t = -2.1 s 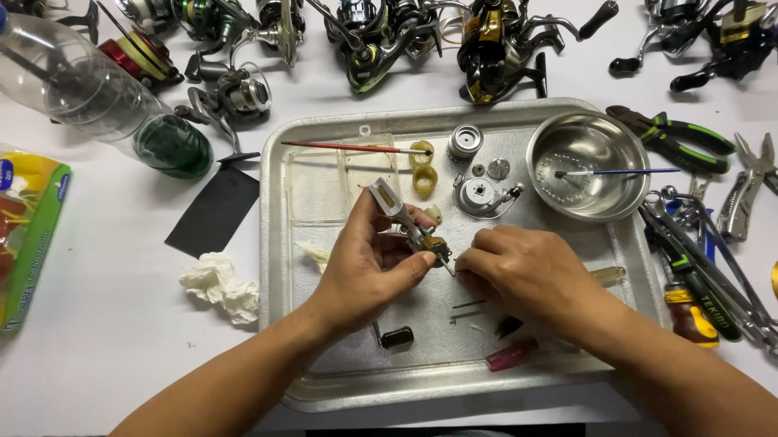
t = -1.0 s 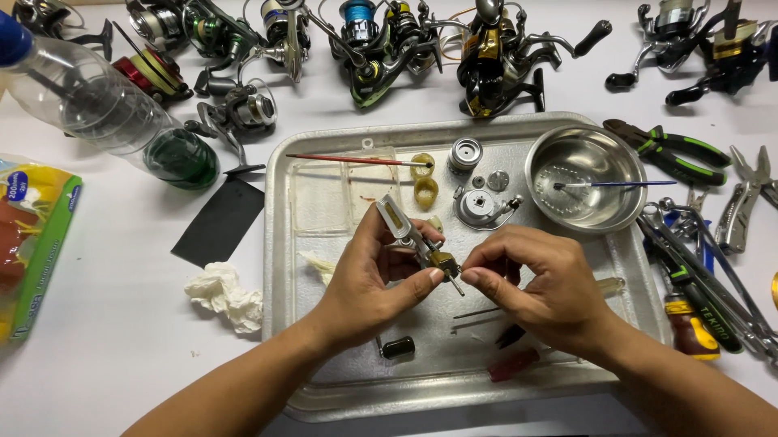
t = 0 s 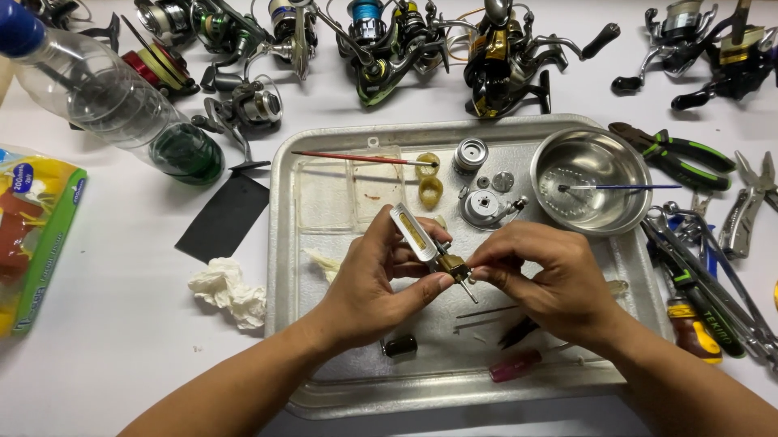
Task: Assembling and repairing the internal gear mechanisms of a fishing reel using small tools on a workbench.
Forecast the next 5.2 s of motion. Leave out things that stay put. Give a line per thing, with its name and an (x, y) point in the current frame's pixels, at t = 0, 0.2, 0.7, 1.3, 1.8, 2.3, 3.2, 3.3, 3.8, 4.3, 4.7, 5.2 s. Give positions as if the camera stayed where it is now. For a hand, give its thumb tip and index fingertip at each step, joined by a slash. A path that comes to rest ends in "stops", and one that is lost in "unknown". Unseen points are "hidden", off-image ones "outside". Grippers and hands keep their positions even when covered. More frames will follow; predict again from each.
silver fishing reel body: (441, 257) (442, 258) (441, 268) (441, 273) (438, 262) (437, 270) (432, 258) (432, 258) (432, 258) (431, 258) (434, 260) (423, 246)
left hand: (449, 280)/(433, 233) (451, 280)/(434, 236) (449, 277)/(422, 251) (454, 290)/(428, 257) (453, 287)/(436, 247) (451, 290)/(429, 256) (451, 279)/(433, 250) (450, 278)/(432, 250) (450, 277)/(434, 250) (447, 278)/(434, 250) (445, 268)/(434, 245) (433, 251)/(422, 233)
right hand: (470, 263)/(468, 265) (474, 262)/(471, 266) (475, 262)/(474, 267) (470, 264)/(471, 270) (473, 272)/(471, 269) (471, 277)/(471, 271) (469, 262)/(466, 266) (468, 264)/(463, 266) (472, 261)/(466, 264) (473, 265)/(465, 268) (470, 265)/(464, 262) (502, 312)/(505, 303)

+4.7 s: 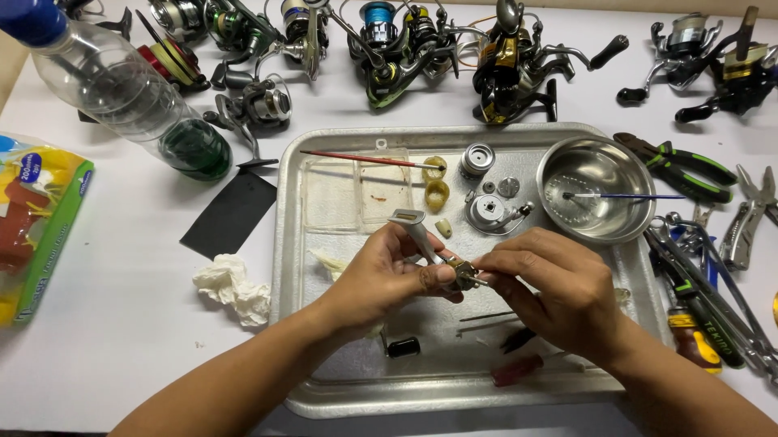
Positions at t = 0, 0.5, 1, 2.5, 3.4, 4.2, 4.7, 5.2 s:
silver fishing reel body: (442, 263) (432, 249) (428, 242) (435, 254) (440, 262) stops
long screwdriver with clear handle and red collar: (621, 296) (621, 296) (486, 314) (661, 183) (654, 206) (649, 243) (649, 271) (656, 258)
left hand: (455, 272)/(443, 248) (442, 254)/(431, 236) (436, 243)/(419, 229) (443, 251)/(430, 241) (450, 263)/(437, 250) (450, 264)/(433, 255) stops
right hand: (481, 269)/(475, 266) (508, 317)/(511, 309) (513, 311)/(520, 312) (569, 236)/(570, 215) (533, 252)/(545, 240) (523, 271)/(537, 256) (517, 280)/(546, 277) (535, 265)/(523, 250)

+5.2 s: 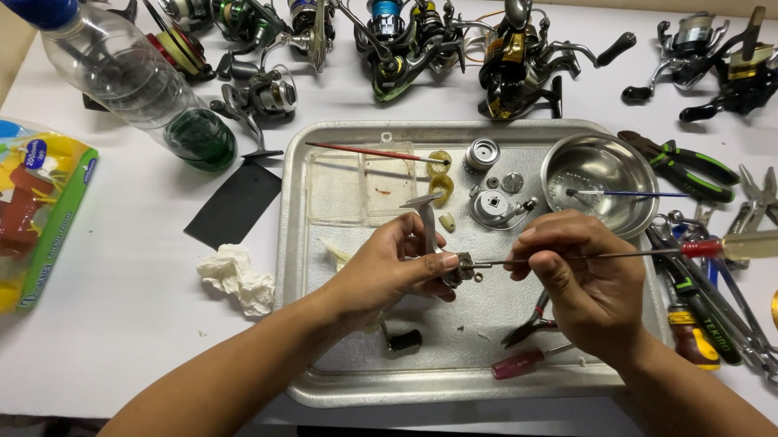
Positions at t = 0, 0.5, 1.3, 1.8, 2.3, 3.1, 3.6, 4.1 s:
silver fishing reel body: (444, 259) (439, 250) (431, 239) (439, 245) (442, 250) (447, 261) (452, 275) (455, 280)
long screwdriver with clear handle and red collar: (663, 251) (712, 214) (465, 236) (460, 235) (463, 232) (499, 216) (508, 240) (501, 245)
left hand: (454, 259)/(433, 247) (449, 249)/(430, 238) (441, 239)/(429, 225) (456, 256)/(445, 237) (457, 265)/(446, 242) (463, 281)/(452, 254) (469, 297)/(453, 269) (468, 298)/(454, 274)
right hand: (540, 259)/(528, 245) (617, 230)/(567, 234) (477, 274)/(475, 262) (476, 276)/(479, 264) (478, 273)/(480, 262) (494, 267)/(500, 271) (486, 287)/(486, 288) (478, 288)/(476, 288)

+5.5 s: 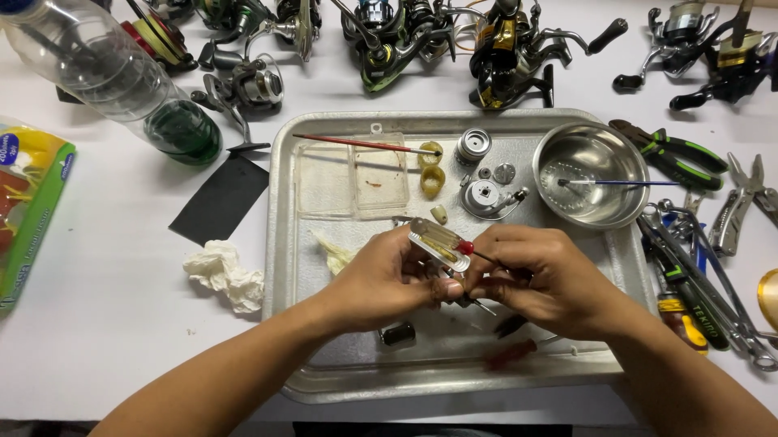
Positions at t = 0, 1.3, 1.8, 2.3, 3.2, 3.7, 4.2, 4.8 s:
silver fishing reel body: (444, 269) (407, 212) (345, 178) (364, 187) (441, 257) (444, 262) stops
long screwdriver with clear handle and red collar: (478, 254) (531, 170) (451, 216) (436, 212) (472, 213) (478, 220) (474, 219) (475, 212)
tiny screw: hidden (443, 239) (443, 239) (441, 237) (470, 261) hidden hidden hidden
left hand: (461, 288)/(457, 258) (419, 215)/(411, 210) (355, 170)/(344, 173) (372, 179)/(356, 184) (453, 270)/(444, 245) (454, 271)/(444, 253) stops
right hand: (463, 286)/(468, 290) (525, 209)/(496, 222) (461, 252)/(451, 240) (449, 243)/(444, 234) (476, 257)/(472, 261) (470, 269)/(472, 276) (460, 273)/(468, 274) (459, 277)/(460, 272)

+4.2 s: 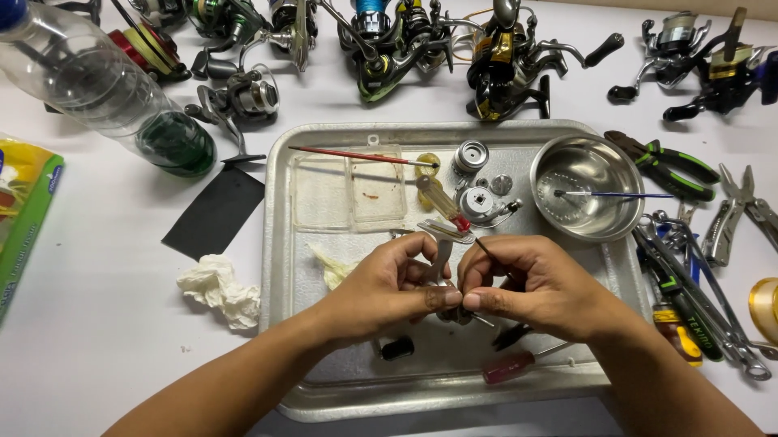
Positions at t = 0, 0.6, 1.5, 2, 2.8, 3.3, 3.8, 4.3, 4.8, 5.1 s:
long screwdriver with clear handle and red collar: (474, 238) (474, 230) (480, 229) (491, 220) (522, 225) (512, 240) (499, 253) (505, 233) (503, 231) (499, 231)
left hand: (461, 297)/(450, 273) (458, 291)/(448, 272) (454, 289)/(446, 273) (457, 288)/(448, 276) (455, 286)/(447, 275) (455, 291)/(446, 279) (462, 298)/(448, 279) (463, 300)/(451, 278) (468, 313)/(454, 289) (467, 313)/(455, 290)
right hand: (460, 293)/(468, 293) (459, 296)/(460, 289) (457, 288)/(459, 287) (468, 269)/(467, 273) (470, 297)/(492, 278) (467, 300)/(497, 291) (464, 303)/(499, 299) (459, 306)/(494, 289) (461, 317)/(487, 290) (464, 312)/(484, 284)

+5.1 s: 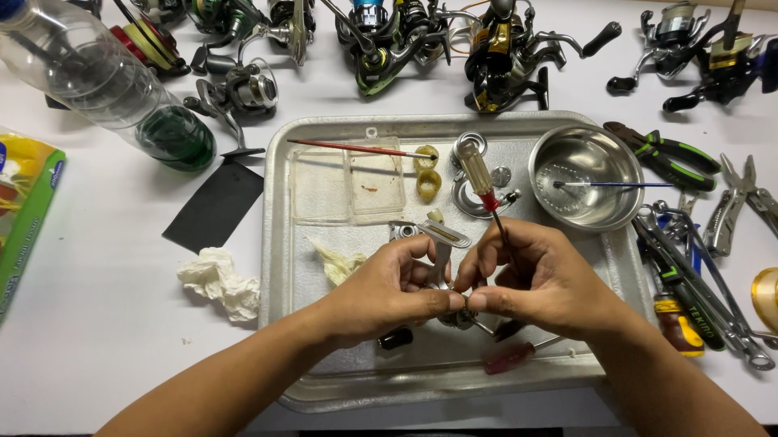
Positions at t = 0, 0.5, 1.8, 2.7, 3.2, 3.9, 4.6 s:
silver fishing reel body: (445, 286) (435, 270) (432, 262) (430, 254) (428, 249) (325, 179) (355, 190)
long screwdriver with clear handle and red collar: (497, 218) (645, 173) (638, 224) (635, 228) (642, 218) (439, 258) (457, 300)
left hand: (466, 301)/(454, 279) (450, 272)/(431, 257) (447, 261)/(426, 250) (444, 254)/(423, 247) (439, 248)/(416, 239) (323, 171)/(316, 179) (360, 183)/(349, 188)
right hand: (463, 300)/(482, 272) (592, 217)/(567, 214) (557, 251)/(553, 237) (538, 253)/(559, 240) (547, 232)/(558, 226) (449, 273)/(443, 267) (465, 317)/(457, 313)

